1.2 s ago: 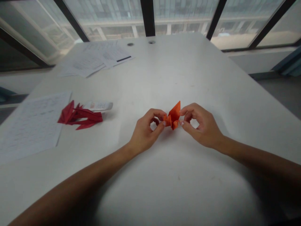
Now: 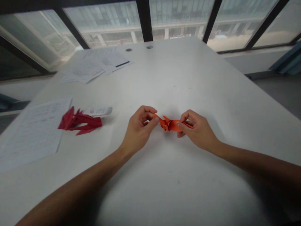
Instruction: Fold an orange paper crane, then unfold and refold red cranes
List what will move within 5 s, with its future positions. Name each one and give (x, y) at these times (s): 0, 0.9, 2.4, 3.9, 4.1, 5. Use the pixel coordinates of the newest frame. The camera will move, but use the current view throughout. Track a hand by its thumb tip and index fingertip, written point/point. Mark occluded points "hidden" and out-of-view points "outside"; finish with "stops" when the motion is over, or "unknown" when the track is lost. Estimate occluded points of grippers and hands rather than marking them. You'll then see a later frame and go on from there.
orange paper crane: (169, 124) (167, 121) (165, 123) (175, 129) (174, 130) (141, 84)
left hand: (160, 119)/(157, 114) (163, 121)/(156, 111) (156, 112)/(155, 112) (164, 134)/(166, 132) (168, 140)/(168, 130) (101, 119)/(102, 116)
right hand: (177, 123)/(182, 124) (175, 122)/(178, 119) (178, 125)/(176, 109) (181, 121)/(178, 116) (180, 123)/(176, 117) (180, 121)/(179, 115)

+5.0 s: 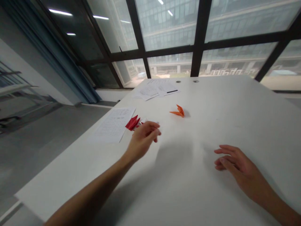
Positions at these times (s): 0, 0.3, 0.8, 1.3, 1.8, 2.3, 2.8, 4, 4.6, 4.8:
red paper crane: (133, 123) (133, 123) (116, 108) (213, 145) (211, 147) (218, 156) (211, 151) (212, 157) (211, 156) (211, 159)
left hand: (159, 129)/(158, 127) (133, 125)/(129, 118) (116, 108)/(112, 103) (211, 144)/(210, 138) (206, 148)/(207, 147) (213, 153)/(209, 142) (210, 152)/(210, 150) (208, 152)/(202, 135) (215, 159)/(208, 142) (213, 158)/(207, 140)
right hand: (221, 156)/(220, 148) (217, 158)/(216, 152) (215, 159)/(212, 156) (220, 150)/(213, 144) (217, 155)/(221, 149) (220, 157)/(219, 155) (220, 157)/(216, 152) (225, 159)/(222, 159) (226, 163)/(223, 164) (228, 162)/(224, 161)

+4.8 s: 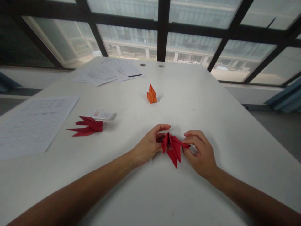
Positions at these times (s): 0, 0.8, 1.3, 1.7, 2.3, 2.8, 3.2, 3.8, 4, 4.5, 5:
red paper crane: (173, 146) (168, 132) (168, 132) (173, 146) (171, 144) (168, 139) (163, 132) (166, 137) (169, 142) (172, 145) (177, 147)
left hand: (173, 146)/(170, 129) (164, 129)/(164, 128) (166, 132)/(166, 124) (174, 143)/(171, 131) (173, 139)/(171, 139) (167, 136)/(164, 134) (163, 128)/(161, 126) (164, 125)/(161, 126) (167, 129)/(164, 128) (171, 133)/(168, 130) (177, 143)/(172, 128)
right hand: (186, 146)/(183, 146) (186, 139)/(184, 139) (193, 142)/(185, 136) (187, 146)/(182, 138) (180, 146)/(178, 141) (178, 146)/(180, 141) (180, 142)/(183, 136) (180, 141)/(180, 143) (177, 148)/(177, 132) (180, 150)/(179, 148) (184, 147)/(182, 150)

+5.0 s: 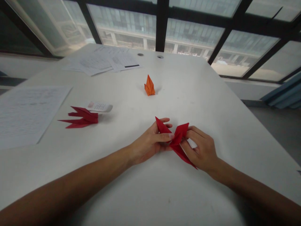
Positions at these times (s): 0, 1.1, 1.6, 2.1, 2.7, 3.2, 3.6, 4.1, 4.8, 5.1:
red paper crane: (175, 139) (176, 130) (177, 128) (179, 125) (178, 130) (177, 134) (175, 139) (176, 135) (179, 137) (180, 128)
left hand: (175, 135)/(170, 121) (175, 139)/(170, 122) (171, 138)/(172, 124) (174, 133)/(169, 132) (175, 129)/(175, 136) (177, 138)/(169, 141) (176, 136)/(174, 136) (174, 132)/(171, 133) (180, 138)/(175, 138) (171, 127)/(167, 132)
right hand: (182, 139)/(179, 142) (182, 127)/(183, 135) (183, 128)/(187, 114) (178, 135)/(177, 130) (184, 136)/(177, 135) (178, 135)/(179, 130) (180, 133)/(176, 138) (183, 131)/(182, 138) (182, 145)/(178, 145) (191, 135)/(189, 136)

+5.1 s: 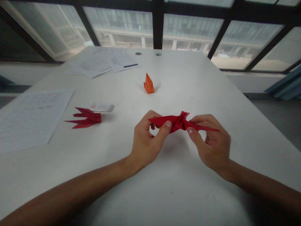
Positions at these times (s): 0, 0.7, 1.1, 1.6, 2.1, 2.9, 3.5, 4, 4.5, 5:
red paper crane: (179, 122) (179, 121) (187, 124) (178, 123) (180, 122) (174, 126) (172, 130) (174, 131) (175, 130) (178, 133)
left hand: (170, 122)/(167, 127) (167, 119)/(166, 122) (178, 134)/(180, 123) (178, 131)/(172, 119) (175, 131)/(169, 117) (175, 135)/(172, 122) (173, 128)/(169, 122) (176, 132)/(172, 124) (176, 130)/(171, 126) (180, 136)/(176, 132)
right hand: (190, 129)/(188, 130) (189, 123)/(187, 125) (184, 126)/(180, 125) (193, 116)/(189, 114) (185, 123)/(193, 107) (182, 128)/(184, 127) (177, 131)/(177, 122) (178, 132)/(179, 135) (176, 131)/(178, 132) (176, 135)/(175, 134)

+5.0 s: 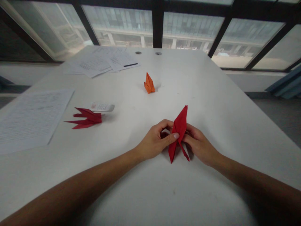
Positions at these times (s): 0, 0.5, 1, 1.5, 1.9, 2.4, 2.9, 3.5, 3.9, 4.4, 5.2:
red paper crane: (179, 133) (176, 132) (174, 131) (171, 128) (169, 125) (174, 132) (175, 137) (177, 133) stops
left hand: (181, 136)/(178, 132) (179, 132)/(172, 132) (177, 129)/(172, 127) (170, 123)/(167, 122) (168, 123)/(165, 120) (173, 124)/(173, 124) (172, 125)/(173, 124) (178, 137)/(174, 125) (175, 131)/(171, 121) (170, 129)/(169, 119) (177, 134)/(172, 122)
right hand: (177, 135)/(177, 134) (176, 135)/(178, 133) (175, 135)/(174, 130) (175, 140)/(174, 128) (177, 134)/(177, 128) (180, 137)/(173, 130) (177, 140)/(183, 138) (179, 131)/(184, 129) (180, 130)/(184, 126) stops

